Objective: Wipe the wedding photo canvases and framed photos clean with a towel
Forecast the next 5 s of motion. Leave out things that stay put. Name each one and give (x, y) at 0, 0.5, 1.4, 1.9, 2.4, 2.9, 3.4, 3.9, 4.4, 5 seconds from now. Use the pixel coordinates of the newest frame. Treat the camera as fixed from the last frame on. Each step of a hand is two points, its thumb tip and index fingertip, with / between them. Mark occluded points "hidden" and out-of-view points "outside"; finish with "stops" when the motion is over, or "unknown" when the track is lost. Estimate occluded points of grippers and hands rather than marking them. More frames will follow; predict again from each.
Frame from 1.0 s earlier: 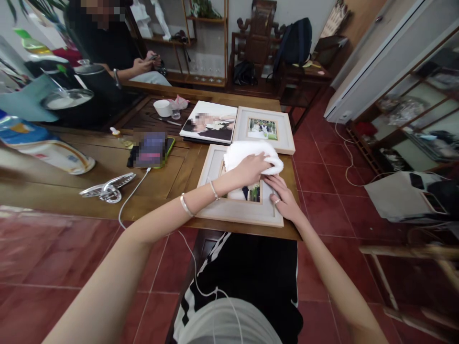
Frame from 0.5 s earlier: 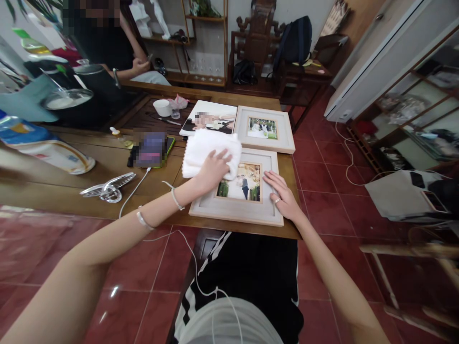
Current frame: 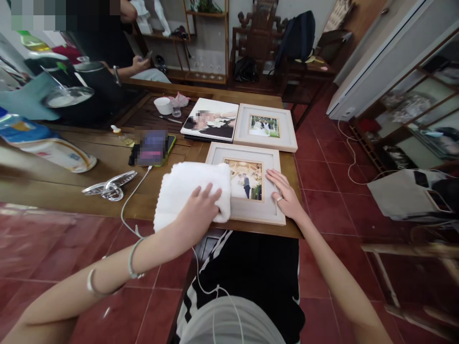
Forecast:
white folded towel: (192, 194) (247, 197) (213, 147) (210, 159) (201, 198) (215, 152) (218, 213) (222, 154) (216, 204) (226, 149)
left hand: (206, 211)/(213, 213) (263, 222)/(266, 217) (211, 167)/(224, 162) (216, 174)/(222, 172) (203, 223)/(216, 217) (226, 170)/(229, 166) (229, 244)/(238, 234) (239, 171)/(242, 162) (227, 234)/(235, 225) (241, 168)/(246, 160)

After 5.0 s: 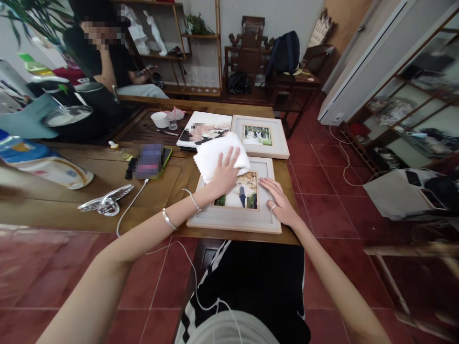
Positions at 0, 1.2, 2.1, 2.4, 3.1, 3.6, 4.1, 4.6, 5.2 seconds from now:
white folded towel: (221, 159) (229, 174) (228, 186) (234, 165) (228, 185) (246, 164) (195, 200) (244, 212) (199, 201)
left hand: (236, 177)/(241, 169) (238, 193)/(245, 188) (235, 207)/(246, 204) (236, 181)/(248, 178) (235, 205)/(245, 201) (247, 180)/(258, 179) (197, 223)/(210, 222) (262, 234)/(266, 228) (202, 225)/(217, 223)

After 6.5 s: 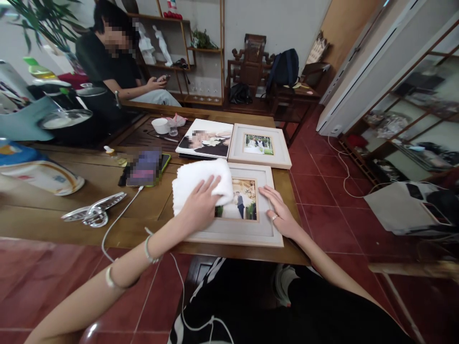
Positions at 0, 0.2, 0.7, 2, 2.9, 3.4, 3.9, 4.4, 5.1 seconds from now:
white folded towel: (202, 186) (200, 163) (200, 225) (217, 190) (227, 210) (227, 190) (230, 197) (236, 215) (207, 182)
left hand: (210, 204)/(220, 197) (213, 177)/(217, 171) (207, 258)/(219, 250) (230, 209)/(238, 201) (238, 237)/(247, 228) (236, 214)/(246, 209) (244, 227)/(250, 219) (250, 254)/(255, 238) (208, 201)/(222, 197)

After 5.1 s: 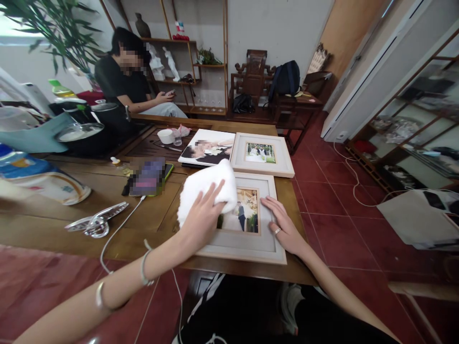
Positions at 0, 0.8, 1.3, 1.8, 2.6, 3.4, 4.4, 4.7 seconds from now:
white folded towel: (207, 192) (198, 182) (188, 239) (203, 178) (204, 202) (202, 245) (209, 232) (212, 191)
left hand: (208, 212)/(223, 207) (206, 196)/(214, 202) (186, 274)/(206, 271) (215, 194)/(219, 190) (215, 225)/(221, 220) (208, 283)/(222, 282) (218, 264)/(228, 263) (225, 208)/(230, 204)

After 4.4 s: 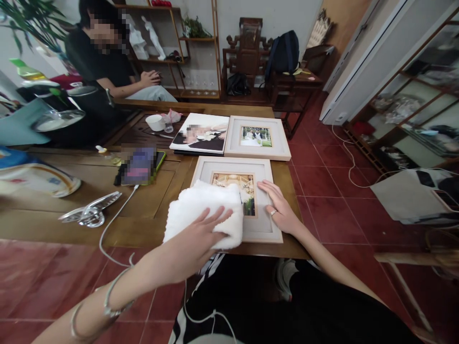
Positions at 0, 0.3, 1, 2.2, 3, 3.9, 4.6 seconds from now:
white folded towel: (204, 216) (206, 177) (217, 223) (231, 207) (211, 215) (246, 160) (190, 168)
left hand: (215, 245)/(225, 244) (221, 193)/(226, 189) (225, 258)/(240, 250) (243, 233)/(253, 225) (217, 245)/(227, 244) (245, 175)/(255, 176) (196, 180)/(209, 184)

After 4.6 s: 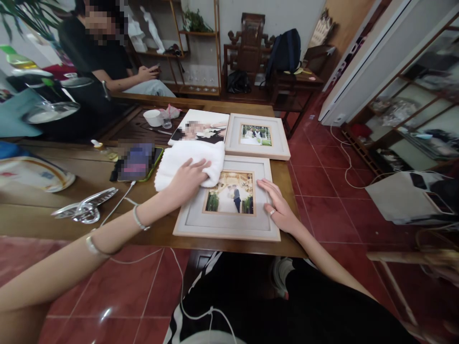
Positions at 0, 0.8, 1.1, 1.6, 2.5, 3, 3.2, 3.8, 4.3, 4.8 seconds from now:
white folded towel: (189, 165) (193, 179) (195, 163) (188, 217) (192, 185) (196, 206) (198, 175) (196, 223) (203, 177) (203, 188)
left hand: (195, 177)/(208, 181) (201, 199)/(212, 191) (204, 180)/(212, 177) (194, 249)/(208, 242) (204, 208)/(213, 202) (205, 231)/(220, 223) (209, 191)/(220, 184) (199, 256)/(220, 248) (211, 193)/(224, 186) (208, 213)/(224, 209)

